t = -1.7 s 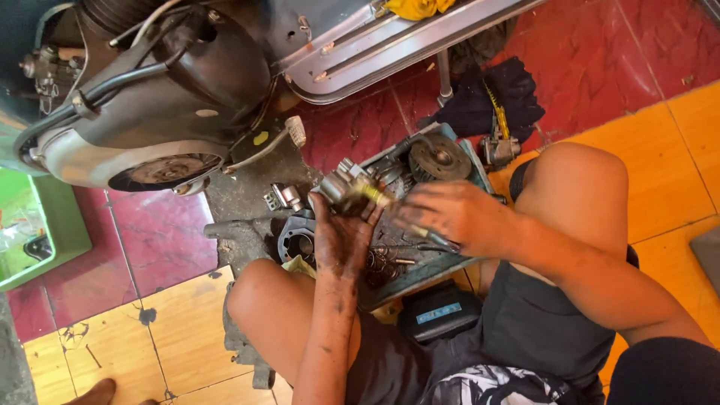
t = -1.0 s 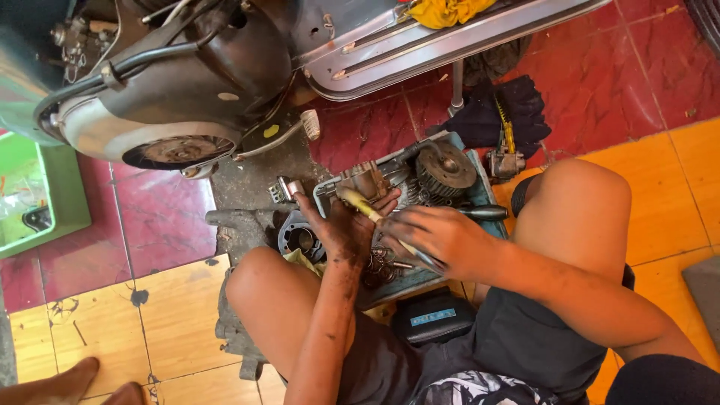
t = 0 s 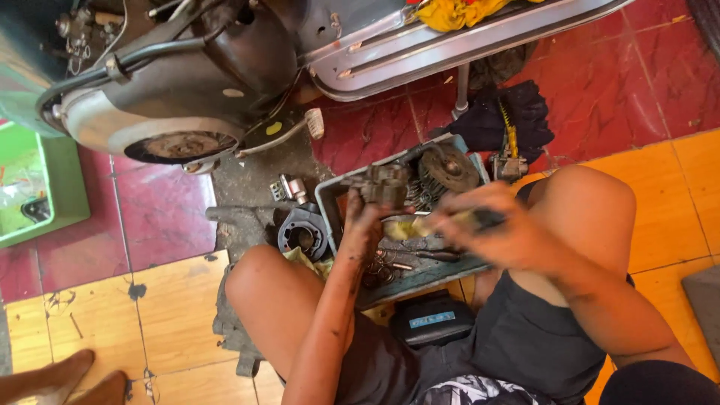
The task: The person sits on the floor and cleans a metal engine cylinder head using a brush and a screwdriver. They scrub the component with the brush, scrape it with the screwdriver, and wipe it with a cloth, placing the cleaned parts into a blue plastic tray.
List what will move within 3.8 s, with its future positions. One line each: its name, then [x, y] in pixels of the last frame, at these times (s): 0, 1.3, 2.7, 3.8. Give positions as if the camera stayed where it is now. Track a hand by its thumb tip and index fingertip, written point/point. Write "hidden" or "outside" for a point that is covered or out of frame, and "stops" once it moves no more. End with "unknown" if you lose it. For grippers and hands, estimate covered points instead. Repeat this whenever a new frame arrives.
grimy metal engine part (carburetor body): [379, 186] [383, 224] [329, 247] [374, 255]
small yellow-handled brush: [425, 226] [423, 220] [447, 236] [447, 236]
long screwdriver with dark handle: [423, 213] [423, 213] [423, 213] [441, 224]
left hand: [386, 201]/[376, 180] [404, 242]/[385, 208] [350, 269]/[315, 249] [355, 273]/[359, 249]
right hand: [435, 226]/[429, 222] [441, 237]/[424, 228] [467, 236]/[463, 221] [464, 236]/[455, 201]

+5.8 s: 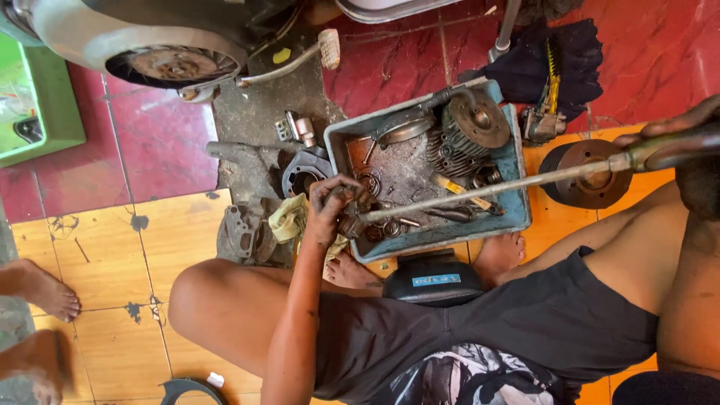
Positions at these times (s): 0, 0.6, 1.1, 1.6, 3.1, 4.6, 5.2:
grimy metal engine part (carburetor body): [353, 210] [358, 217] [364, 216] [361, 222] [332, 205] [280, 165] [279, 167]
long screwdriver with dark handle: [551, 177] [555, 168] [558, 164] [549, 183] hidden [472, 212] [477, 209]
left hand: [339, 201]/[364, 193] [350, 195]/[371, 194] [356, 189]/[375, 195] [353, 194]/[349, 201] [338, 182]/[337, 187] [293, 138]/[296, 142] [297, 138]/[294, 154]
right hand: [691, 149]/[653, 128] [712, 126]/[661, 119] [719, 125]/[669, 116] outside/[710, 140] unknown

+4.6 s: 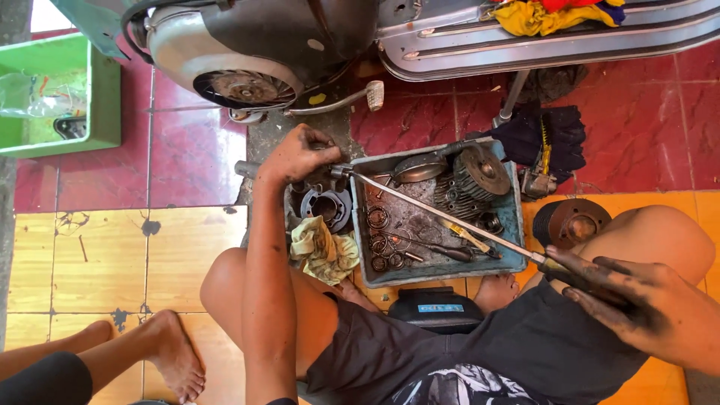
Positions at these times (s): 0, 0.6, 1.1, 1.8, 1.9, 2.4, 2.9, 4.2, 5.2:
grimy metal engine part (carburetor body): [323, 173] [321, 176] [322, 180] [327, 188] [326, 189] [322, 191] [328, 193] [329, 194] [323, 191]
long screwdriver with dark handle: [484, 233] [487, 232] [483, 239] [487, 250] [486, 251] [487, 249] [488, 245] [490, 242] [487, 232]
left hand: [341, 151]/[338, 158] [342, 152]/[335, 166] [342, 155]/[337, 167] [347, 166]/[339, 175] [346, 166]/[338, 175] [346, 171]/[337, 167] [355, 173]/[347, 171] [354, 174]/[348, 166] [344, 164]/[343, 169]
right hand: [581, 303]/[558, 249] [587, 300]/[564, 254] [579, 310]/[554, 258] [584, 294]/[547, 273] [578, 298]/[546, 273] [596, 309]/[567, 282] [592, 305]/[612, 285] [589, 302]/[602, 239] [580, 272]/[596, 246]

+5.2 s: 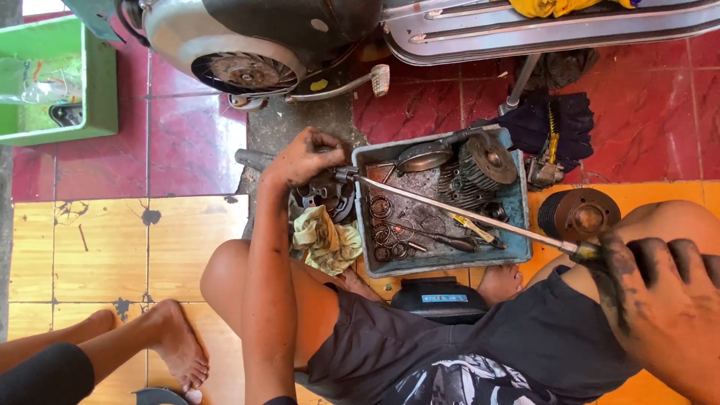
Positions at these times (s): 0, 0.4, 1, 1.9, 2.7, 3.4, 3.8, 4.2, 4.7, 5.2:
grimy metal engine part (carburetor body): [326, 180] [327, 178] [344, 171] [398, 175] [396, 184] [378, 175] [376, 170] [372, 171] [418, 186] [429, 173]
long screwdriver with dark handle: [495, 223] [504, 216] [478, 219] hidden [426, 210] stops
left hand: [347, 152]/[346, 158] [346, 151]/[342, 150] [338, 142]/[361, 147] [399, 162]/[399, 161] [389, 170]/[406, 165] [364, 151]/[374, 152] [362, 147]/[370, 160] [357, 143]/[355, 153] [411, 169]/[421, 168] [428, 154]/[436, 159]
right hand: [590, 264]/[607, 237] [607, 245]/[622, 233] [491, 238]/[498, 217] [434, 173]/[436, 174] [442, 184]/[430, 183] [426, 190]/[423, 186] [423, 211]/[425, 200] [425, 207]/[427, 198] [427, 193]/[429, 169] [448, 184]/[449, 175]

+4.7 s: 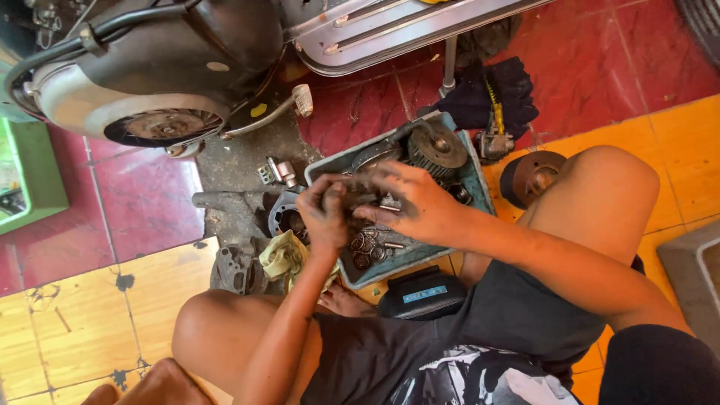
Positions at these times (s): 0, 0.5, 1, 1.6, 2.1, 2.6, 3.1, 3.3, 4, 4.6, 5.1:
grimy metal engine part (carburetor body): [352, 199] [357, 185] [358, 197] [362, 217] [360, 201] [362, 228] [363, 227] [362, 232] [365, 239] [373, 226] [360, 183]
left hand: [342, 184]/[356, 177] [351, 167]/[363, 168] [349, 175]/[358, 198] [325, 169]/[369, 181] [334, 176]/[361, 167] [342, 214]/[382, 197] [339, 211]/[385, 194] [340, 216]/[391, 203] [356, 212]/[389, 204] [369, 181]/[412, 206] [340, 169]/[346, 169]
right hand: [359, 206]/[355, 182] [375, 193]/[375, 183] [399, 214]/[389, 199] [397, 191]/[405, 191] [397, 160]/[379, 167] [401, 225]/[387, 216] [395, 219]/[383, 216] [395, 227]/[379, 223] [404, 229]/[381, 226] [403, 221]/[384, 209] [391, 193]/[378, 180]

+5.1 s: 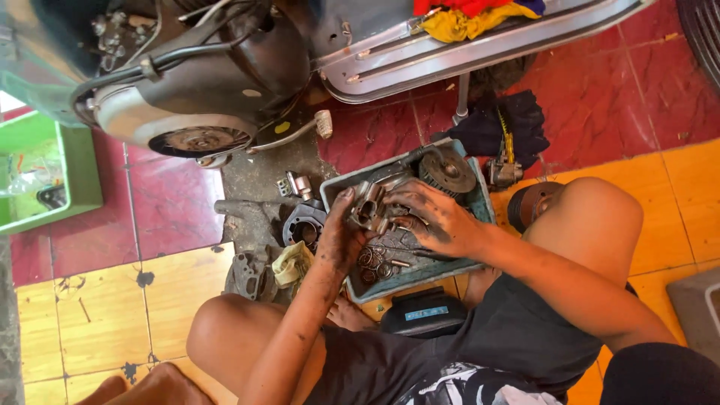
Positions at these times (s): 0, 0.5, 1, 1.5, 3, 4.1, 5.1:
grimy metal engine part (carburetor body): [371, 207] [361, 187] [362, 177] [360, 209] [367, 217] [315, 218] [316, 221]
left hand: [354, 192]/[360, 192] [342, 173]/[371, 168] [337, 174]/[366, 155] [328, 199]/[370, 179] [335, 199]/[372, 196] [283, 203]/[308, 190] [285, 207]/[315, 202]
right hand: [398, 219]/[387, 206] [386, 208]/[376, 196] [391, 195]/[384, 175] [383, 240]/[375, 219] [391, 239]/[384, 213] [422, 234]/[424, 229] [401, 233]/[404, 227]

